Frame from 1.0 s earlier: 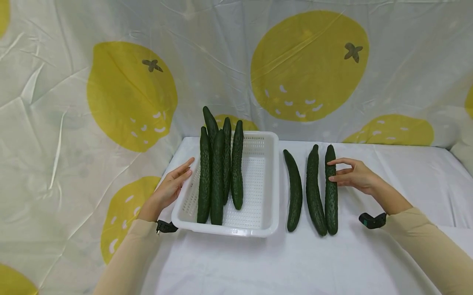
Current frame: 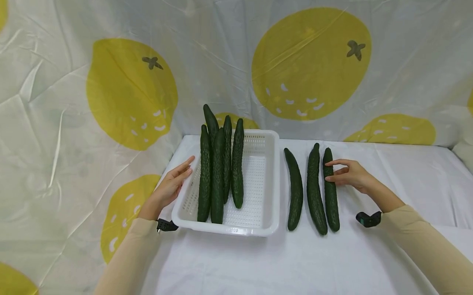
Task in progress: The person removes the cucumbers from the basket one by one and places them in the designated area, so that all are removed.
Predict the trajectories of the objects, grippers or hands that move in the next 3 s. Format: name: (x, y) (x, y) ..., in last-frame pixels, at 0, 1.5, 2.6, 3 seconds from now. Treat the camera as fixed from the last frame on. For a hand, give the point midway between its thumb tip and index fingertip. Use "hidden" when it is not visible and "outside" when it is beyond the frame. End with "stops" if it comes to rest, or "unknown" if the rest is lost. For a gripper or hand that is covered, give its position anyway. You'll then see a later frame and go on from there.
right hand: (322, 172) (309, 142) (253, 135) (238, 139)

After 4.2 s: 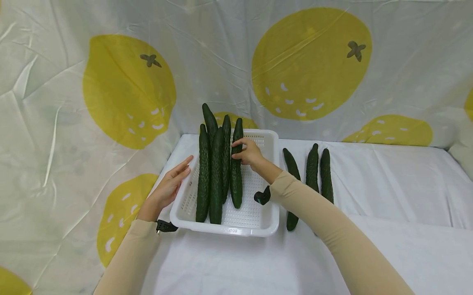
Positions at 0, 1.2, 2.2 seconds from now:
dark green cucumber: (236, 163) (236, 163) (234, 154)
right hand: (226, 151) (226, 153) (225, 139)

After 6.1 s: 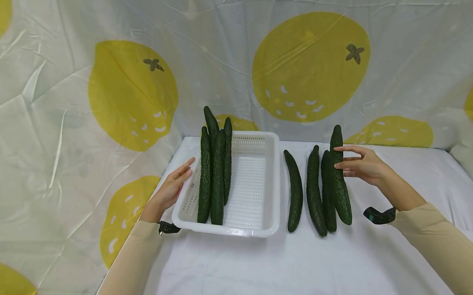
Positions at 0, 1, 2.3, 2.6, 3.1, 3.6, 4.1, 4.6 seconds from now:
dark green cucumber: (338, 175) (342, 186) (341, 190) stops
right hand: (330, 156) (335, 169) (334, 174) (338, 175) (338, 164) (317, 146) (289, 137) (254, 138)

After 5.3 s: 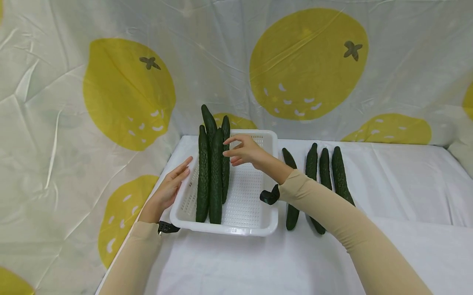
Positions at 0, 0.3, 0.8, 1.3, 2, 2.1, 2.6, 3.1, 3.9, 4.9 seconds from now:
dark green cucumber: (216, 176) (216, 176) (216, 176) (215, 177) (216, 177) (216, 177) (219, 177) (221, 177) (222, 174) (229, 166)
right hand: (219, 149) (210, 155) (204, 163) (203, 167) (203, 167) (204, 167) (208, 167) (209, 167) (214, 158) (223, 148)

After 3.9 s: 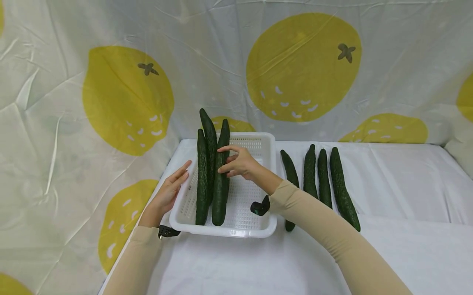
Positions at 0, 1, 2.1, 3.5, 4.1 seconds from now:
dark green cucumber: (221, 176) (227, 169) (265, 163) (319, 172) (337, 175)
right hand: (213, 161) (221, 150) (259, 141) (313, 149) (330, 154)

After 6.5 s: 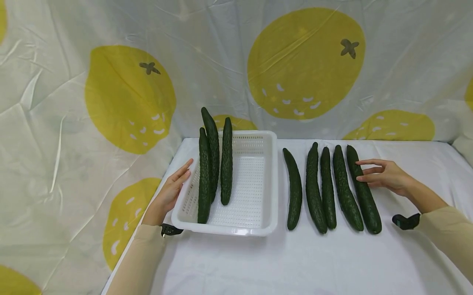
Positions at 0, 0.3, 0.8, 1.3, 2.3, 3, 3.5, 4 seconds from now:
right hand: (353, 171) (354, 171) (359, 168) (351, 152) (299, 132) (257, 131) (236, 135) (222, 142)

